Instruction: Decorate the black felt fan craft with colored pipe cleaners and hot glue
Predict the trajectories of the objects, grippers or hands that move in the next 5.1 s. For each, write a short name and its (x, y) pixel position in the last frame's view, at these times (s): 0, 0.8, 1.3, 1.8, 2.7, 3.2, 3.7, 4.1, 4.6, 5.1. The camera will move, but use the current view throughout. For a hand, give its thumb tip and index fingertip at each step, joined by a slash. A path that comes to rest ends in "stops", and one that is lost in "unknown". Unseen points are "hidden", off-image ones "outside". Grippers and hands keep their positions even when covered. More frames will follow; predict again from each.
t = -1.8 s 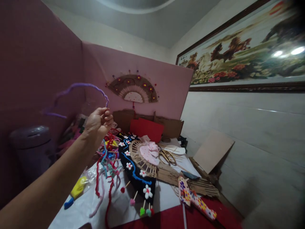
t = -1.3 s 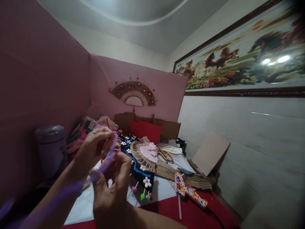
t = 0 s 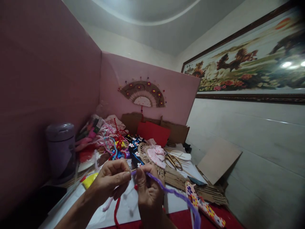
purple pipe cleaner: (179, 194) (143, 208) (163, 201) (175, 196) (162, 199) (179, 169) (163, 166) (160, 162) (158, 159) (161, 152)
left hand: (131, 170)/(126, 179) (134, 169)/(135, 172) (131, 170)/(134, 173) (133, 174)/(132, 176) (133, 161)/(133, 160) (148, 131)/(145, 134) (145, 131)/(144, 132) (146, 131)/(144, 132) (147, 135)/(143, 136) (145, 139)/(142, 140)
right hand: (141, 170)/(138, 178) (136, 180)/(130, 177) (142, 179)/(136, 186) (141, 174)/(136, 182) (139, 163)/(137, 166) (147, 132)/(147, 135) (145, 132)/(144, 135) (145, 132)/(144, 135) (143, 134)/(144, 136) (141, 137)/(143, 139)

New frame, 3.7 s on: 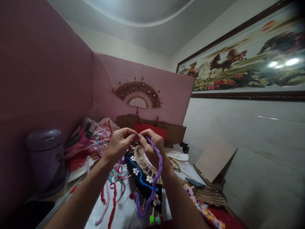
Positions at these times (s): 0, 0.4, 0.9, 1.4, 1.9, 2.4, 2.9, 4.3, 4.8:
purple pipe cleaner: (159, 172) (156, 168) (154, 164) (158, 156) (163, 158) (151, 161) (149, 161) (150, 166) (148, 165)
left hand: (140, 135)/(138, 136) (140, 135)/(139, 136) (142, 139)/(138, 139) (140, 143)/(137, 144) (140, 145)/(136, 146) (133, 144)/(136, 144) (134, 141)/(136, 142) (138, 135)/(135, 140) (138, 140)/(137, 140)
right hand: (140, 136)/(139, 139) (139, 136)/(138, 139) (137, 137)/(139, 140) (136, 141)/(138, 143) (136, 141)/(138, 144) (134, 142)/(135, 144) (136, 140)/(136, 143) (137, 139)/(135, 142) (140, 139)/(136, 140)

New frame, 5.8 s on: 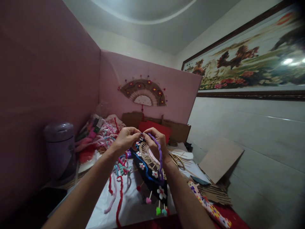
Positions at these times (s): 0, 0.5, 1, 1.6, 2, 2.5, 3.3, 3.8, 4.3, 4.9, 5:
purple pipe cleaner: (161, 155) (153, 161) (158, 160) (156, 169) (159, 171) (155, 176) (155, 173) (159, 169) (154, 173) (158, 169) (157, 169)
right hand: (144, 133)/(143, 135) (144, 136)/(141, 138) (144, 138)/(141, 137) (140, 134)/(142, 137) (145, 134)/(144, 138) (143, 134)/(141, 138) (141, 134)/(141, 139) stops

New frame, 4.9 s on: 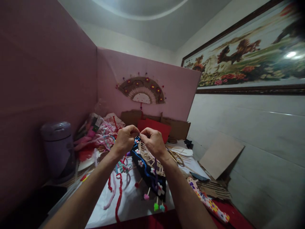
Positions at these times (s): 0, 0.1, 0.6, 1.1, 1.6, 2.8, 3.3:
purple pipe cleaner: (155, 166) (155, 166) (155, 164) (156, 160) (158, 161) (151, 161) (149, 159)
left hand: (139, 135)/(139, 134) (140, 134)/(139, 133) (142, 132)/(140, 131) (143, 131)/(140, 135) (142, 133)/(142, 133) (143, 133)/(140, 133) (144, 130)/(139, 133)

